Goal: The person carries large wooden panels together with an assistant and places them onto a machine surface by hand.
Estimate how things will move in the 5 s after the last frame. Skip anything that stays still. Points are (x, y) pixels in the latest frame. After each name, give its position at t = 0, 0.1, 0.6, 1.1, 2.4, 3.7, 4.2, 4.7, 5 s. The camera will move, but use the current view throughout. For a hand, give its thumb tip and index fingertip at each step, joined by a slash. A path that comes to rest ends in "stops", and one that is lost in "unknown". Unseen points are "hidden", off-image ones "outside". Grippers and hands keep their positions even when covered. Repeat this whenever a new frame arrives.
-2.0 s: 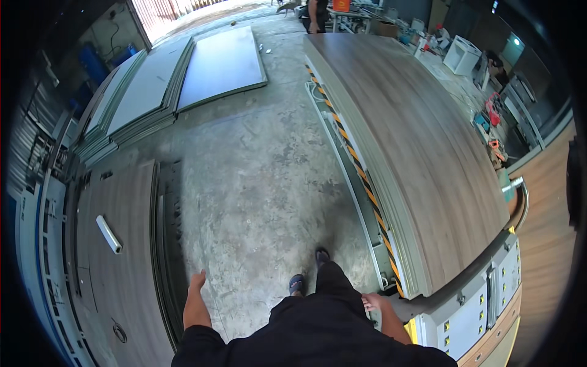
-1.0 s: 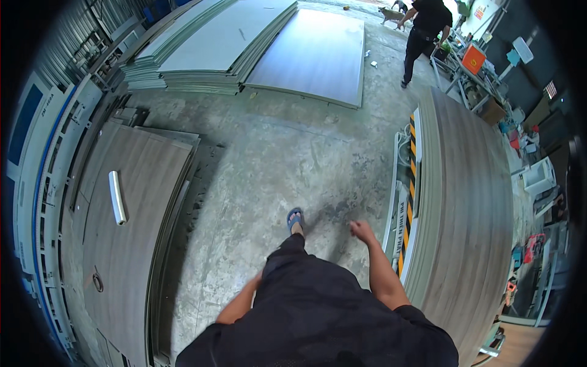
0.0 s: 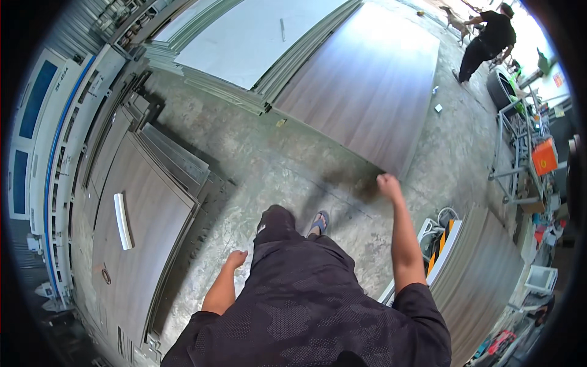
large brown wood-grain panel: (371, 81) (371, 81) (371, 81) (371, 81) (344, 135) (365, 139) (368, 142) (378, 114) (389, 97)
left hand: (250, 250)/(246, 259) (256, 240)/(257, 248) (275, 145)/(270, 149) (286, 103)/(280, 105) (290, 108)/(282, 113) (339, 145)/(336, 155) (333, 143)/(336, 153) (331, 134)/(336, 141) (340, 142)/(346, 148)
right hand: (381, 177)/(383, 180) (386, 145)/(388, 147) (347, 197)/(345, 211) (333, 154)/(344, 172) (347, 153)/(356, 161) (417, 194)/(407, 198) (422, 193)/(415, 195) (417, 188)/(407, 190) (389, 164)/(378, 164)

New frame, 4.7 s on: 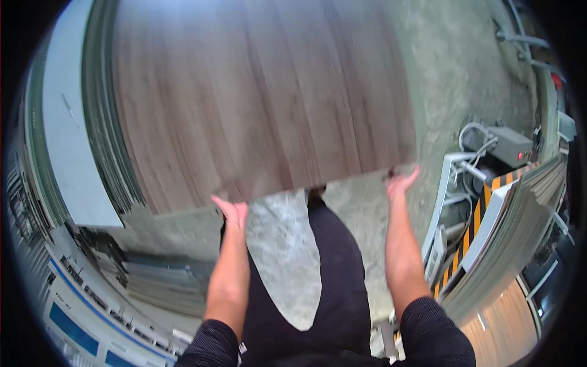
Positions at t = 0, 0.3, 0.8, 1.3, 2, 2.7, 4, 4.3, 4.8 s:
large brown wood-grain panel: (261, 60) (251, 9) (245, 3) outside outside hidden (463, 333) (443, 349) (431, 354)
left hand: (224, 189)/(241, 177) (243, 203)/(262, 187) (200, 230)/(221, 211) (183, 217)/(202, 208) (147, 250)/(162, 238) (151, 298)/(162, 285) (326, 358)/(328, 344) (335, 362)/(344, 351) (355, 366)/(361, 359)
right hand: (429, 166)/(411, 161) (357, 181)/(334, 174) (354, 189)/(346, 183) (344, 196)/(338, 192) (337, 254)/(321, 231) (346, 322)/(338, 308) (408, 342)/(408, 339) (387, 356)/(385, 353) (358, 365)/(359, 361)

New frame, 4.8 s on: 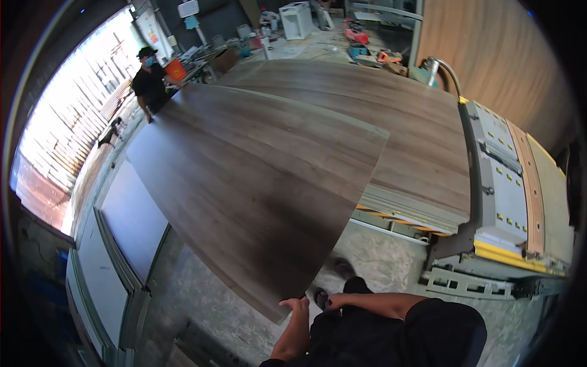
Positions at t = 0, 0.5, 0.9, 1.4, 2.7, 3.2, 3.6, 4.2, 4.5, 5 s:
large brown wood-grain panel: (252, 170) (322, 154) (375, 140) (369, 130) (369, 110) (237, 101) stops
left hand: (277, 300)/(288, 291) (367, 282)/(377, 277) (443, 233)/(445, 242) (338, 289)/(336, 302) (385, 212)/(382, 224) (363, 276)/(376, 284) (317, 305)/(339, 296) (227, 304)/(239, 305) (219, 299)/(224, 303) (135, 279)/(140, 285)
right hand: (323, 310)/(326, 306) (370, 293)/(368, 297) (428, 247)/(424, 254) (446, 231)/(453, 238) (462, 202)/(470, 208) (411, 194)/(426, 197) (325, 230)/(343, 233) (236, 220)/(243, 214) (176, 232)/(179, 227) (143, 231)/(151, 232)

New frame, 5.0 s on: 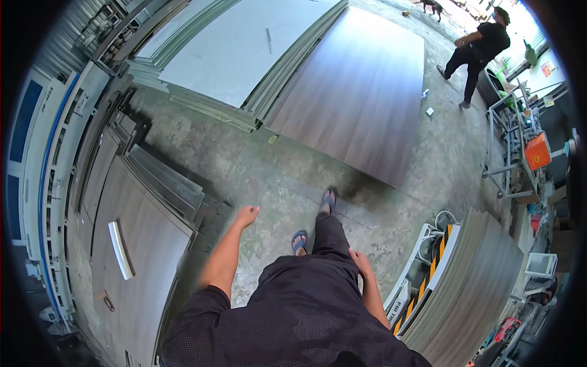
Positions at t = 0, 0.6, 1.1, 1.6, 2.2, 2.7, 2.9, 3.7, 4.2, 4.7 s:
large brown wood-grain panel: (362, 90) (362, 90) (362, 90) (362, 90) (339, 129) (346, 114) (352, 100) (370, 90) (368, 90) (376, 90)
left hand: (259, 210)/(253, 213) (272, 125)/(276, 134) (284, 126)/(284, 135) (295, 140)/(294, 153) (297, 136)/(299, 149) (297, 136)/(300, 144) (298, 135)/(302, 144) (302, 131)/(308, 144) (293, 131)/(303, 140) (300, 132)/(309, 143)
right hand: (350, 247)/(349, 254) (324, 155)/(334, 164) (318, 141)/(320, 149) (350, 158)/(344, 168) (360, 169)/(350, 177) (364, 169)/(352, 179) (366, 165)/(356, 167) (377, 164)/(371, 163) (377, 168)/(372, 168) (384, 168)/(378, 168)

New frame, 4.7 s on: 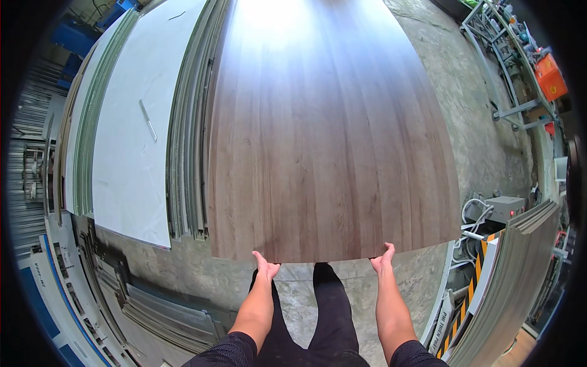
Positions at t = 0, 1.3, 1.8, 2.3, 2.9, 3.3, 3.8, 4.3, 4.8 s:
large brown wood-grain panel: (326, 106) (414, 95) (478, 182) (476, 259) (473, 335) outside outside outside outside
left hand: (252, 250)/(272, 247) (255, 252)/(277, 250) (316, 317)/(328, 309) outside/(356, 363) outside outside outside outside outside
right hand: (388, 241)/(379, 239) (438, 269)/(419, 259) (461, 336)/(446, 319) outside outside outside outside outside outside

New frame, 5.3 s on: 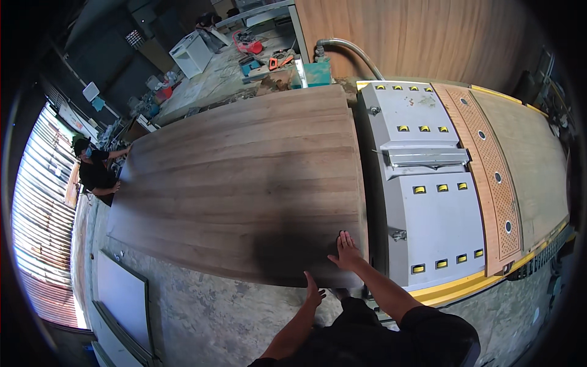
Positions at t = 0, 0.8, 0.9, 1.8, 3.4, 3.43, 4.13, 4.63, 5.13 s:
large brown wood-grain panel: (252, 179) (162, 181) (162, 181) (162, 181) (162, 181) (162, 181) hidden hidden hidden
left hand: (305, 271)/(312, 277) (273, 304)/(276, 310) (252, 315)/(254, 320) (196, 358)/(205, 358) (137, 349)/(139, 351) (138, 349)/(140, 351) (151, 353)/(153, 355) stops
right hand: (329, 255)/(341, 235) (325, 247)/(342, 231) (306, 247)/(324, 242) (165, 286)/(169, 281) (114, 327)/(116, 327) (118, 328)/(119, 327) (130, 336)/(131, 337) (128, 335)/(129, 334) (126, 329)/(127, 329)

